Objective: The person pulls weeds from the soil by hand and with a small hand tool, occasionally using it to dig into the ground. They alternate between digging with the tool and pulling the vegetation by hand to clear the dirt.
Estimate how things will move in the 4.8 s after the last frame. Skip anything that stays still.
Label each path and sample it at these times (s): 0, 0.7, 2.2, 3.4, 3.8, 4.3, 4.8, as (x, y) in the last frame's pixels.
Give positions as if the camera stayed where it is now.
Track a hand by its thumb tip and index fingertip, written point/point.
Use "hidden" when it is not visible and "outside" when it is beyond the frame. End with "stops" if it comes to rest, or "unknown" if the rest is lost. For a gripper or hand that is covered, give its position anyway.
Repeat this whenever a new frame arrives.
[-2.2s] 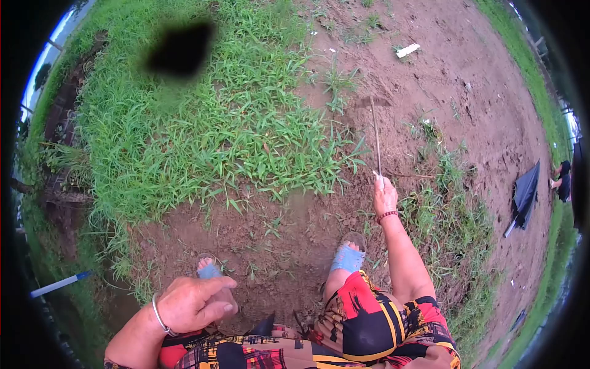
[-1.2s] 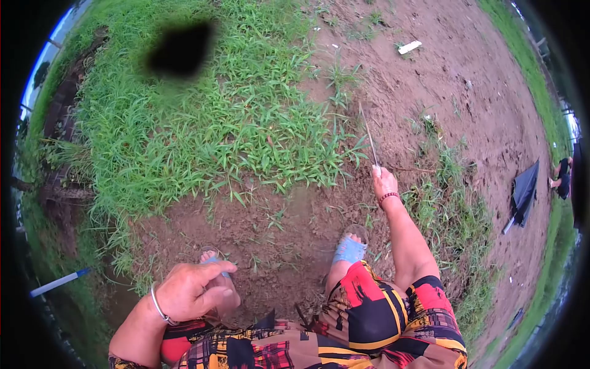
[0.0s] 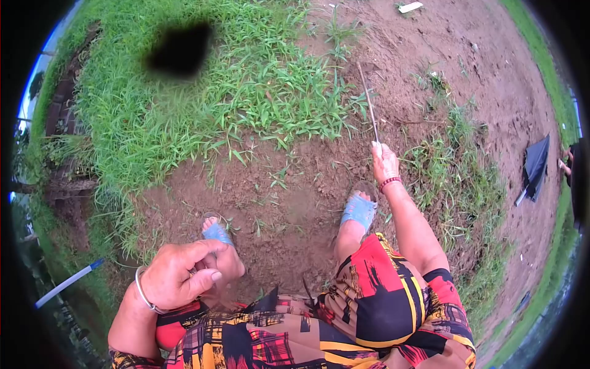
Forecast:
small metal hand hoe: (371, 109) (372, 143) (363, 145) (353, 146) (346, 144) (401, 117) (381, 170)
left hand: (219, 274)/(223, 249) (207, 274)/(212, 247) (212, 278)/(216, 252) (204, 291)/(209, 264) (198, 291)/(202, 264) (208, 298)/(212, 272) (210, 287)/(216, 262)
right hand: (375, 143)/(376, 152) (376, 177)/(375, 182) (367, 181)/(369, 187) (357, 183)/(360, 190) (348, 172)/(345, 184) (391, 168)/(383, 179) (388, 205)/(388, 211)

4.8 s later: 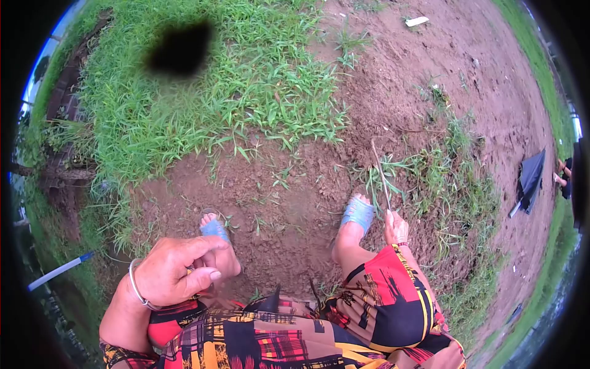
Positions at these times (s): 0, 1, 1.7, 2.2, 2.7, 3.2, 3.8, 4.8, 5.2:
small metal hand hoe: (382, 175) (461, 212) (417, 194) (351, 129) (350, 142) (352, 147) (366, 143) (347, 166) (368, 121)
left hand: (217, 274)/(224, 248) (227, 268)/(229, 242) (228, 269)/(230, 242) (209, 316)/(201, 282) (212, 285)/(215, 253) (209, 290)/(208, 254) (217, 299)/(220, 262) (221, 300)/(222, 263) (223, 297)/(227, 260)
right hand: (387, 209)/(387, 215) (445, 240)/(442, 246) (415, 227)/(415, 235) (360, 159)/(359, 168) (356, 173)/(354, 188) (359, 176)/(356, 192) (369, 173)/(364, 188) (355, 194)/(355, 206) (360, 154)/(355, 169)

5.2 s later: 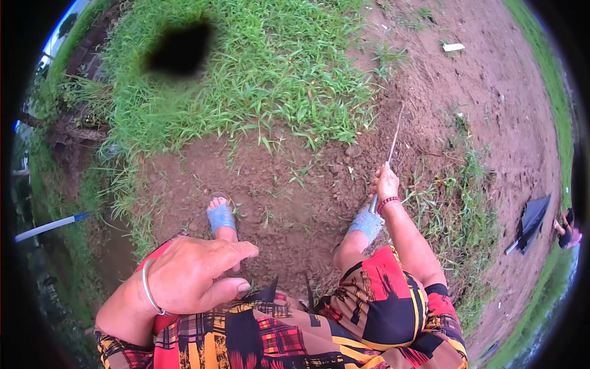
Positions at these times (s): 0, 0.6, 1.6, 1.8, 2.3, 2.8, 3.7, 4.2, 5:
small metal hand hoe: (395, 137) (379, 152) (398, 117) (371, 130) (371, 132) (374, 174) (484, 269) (447, 271) (453, 259)
left hand: (239, 290)/(251, 253) (239, 283)/(251, 249) (242, 285)/(253, 250) (238, 280)/(249, 242) (245, 283)/(256, 247) (244, 237)/(255, 208) (213, 261)/(211, 236) (188, 256)/(188, 240) outside
right hand: (382, 167)/(374, 181) (379, 178)/(374, 194) (390, 149)/(380, 163) (376, 161)/(374, 172) (377, 161)/(377, 171) (393, 208)/(396, 215) (467, 281)/(458, 284) (432, 290)/(429, 294) (437, 285)/(427, 289)

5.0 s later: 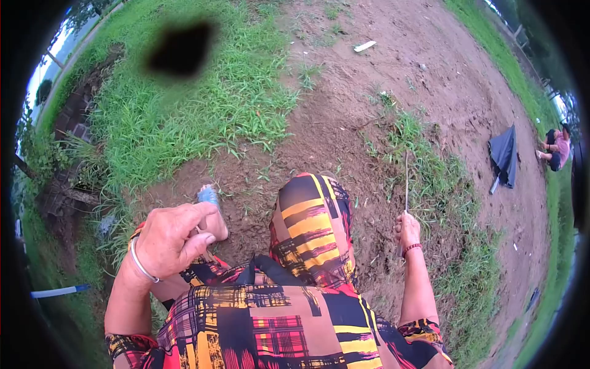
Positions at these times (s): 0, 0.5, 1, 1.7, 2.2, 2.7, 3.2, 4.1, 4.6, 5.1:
small metal hand hoe: (407, 183) (354, 127) (291, 201) (298, 151) (296, 163) (300, 169) (288, 173) (288, 157) (271, 180) (264, 177)
left hand: (207, 238)/(212, 208) (183, 181)/(183, 159) (120, 194)/(127, 175) (170, 245)/(175, 213) (160, 213)/(163, 204) (158, 216)/(163, 206) stops
right hand: (405, 212)/(399, 220) (400, 168)/(408, 176) (310, 212)/(317, 212) (308, 173)/(306, 185) (299, 181)/(299, 192) (300, 189)/(303, 197) (288, 193)/(290, 202) (293, 177)/(291, 187) (275, 199)/(276, 206) (262, 198)/(264, 205)

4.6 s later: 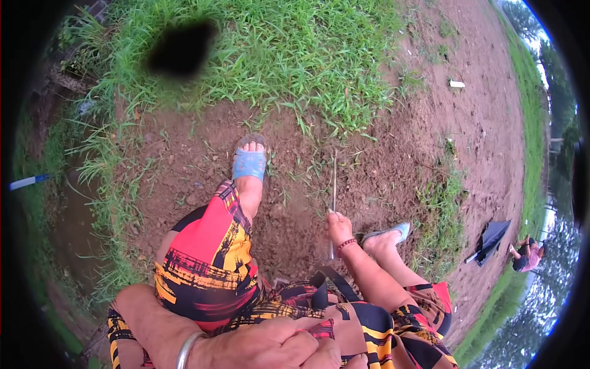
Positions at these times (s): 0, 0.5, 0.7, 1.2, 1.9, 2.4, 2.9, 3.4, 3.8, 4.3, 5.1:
small metal hand hoe: (335, 184) (328, 176) (366, 173) (315, 178) (369, 161) (357, 160) (344, 181) (422, 151) (370, 168) (364, 140) (359, 153)
right hand: (330, 208)/(329, 216) (316, 200)/(314, 208) (352, 192)/(347, 200) (315, 210)/(315, 218) (358, 181)/(356, 189) (340, 181)/(340, 189) (335, 212)/(331, 220) (397, 159)/(384, 160) (369, 195)/(359, 204) (362, 161)/(354, 168) (347, 175)/(342, 186)

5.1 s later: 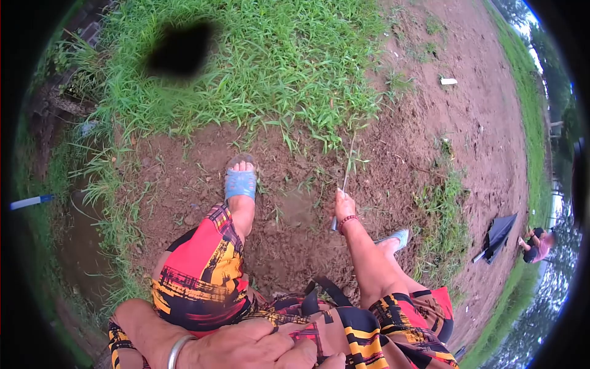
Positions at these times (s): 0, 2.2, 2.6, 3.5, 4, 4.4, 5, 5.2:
small metal hand hoe: (348, 164) (388, 153) (343, 172) (329, 213) (339, 174) (387, 166) (356, 175) (366, 152)
left hand: (323, 364)/(347, 355) (309, 368)/(328, 361) outside/(326, 362) (301, 360)/(318, 350) (323, 364)/(341, 359) outside/(335, 366) outside outside
right hand: (337, 188)/(334, 198) (367, 167)/(364, 175) (326, 205)/(329, 209) (323, 247)/(327, 251) (325, 202)/(328, 209) (364, 184)/(365, 190) (342, 200)/(343, 208) (353, 166)/(348, 174)

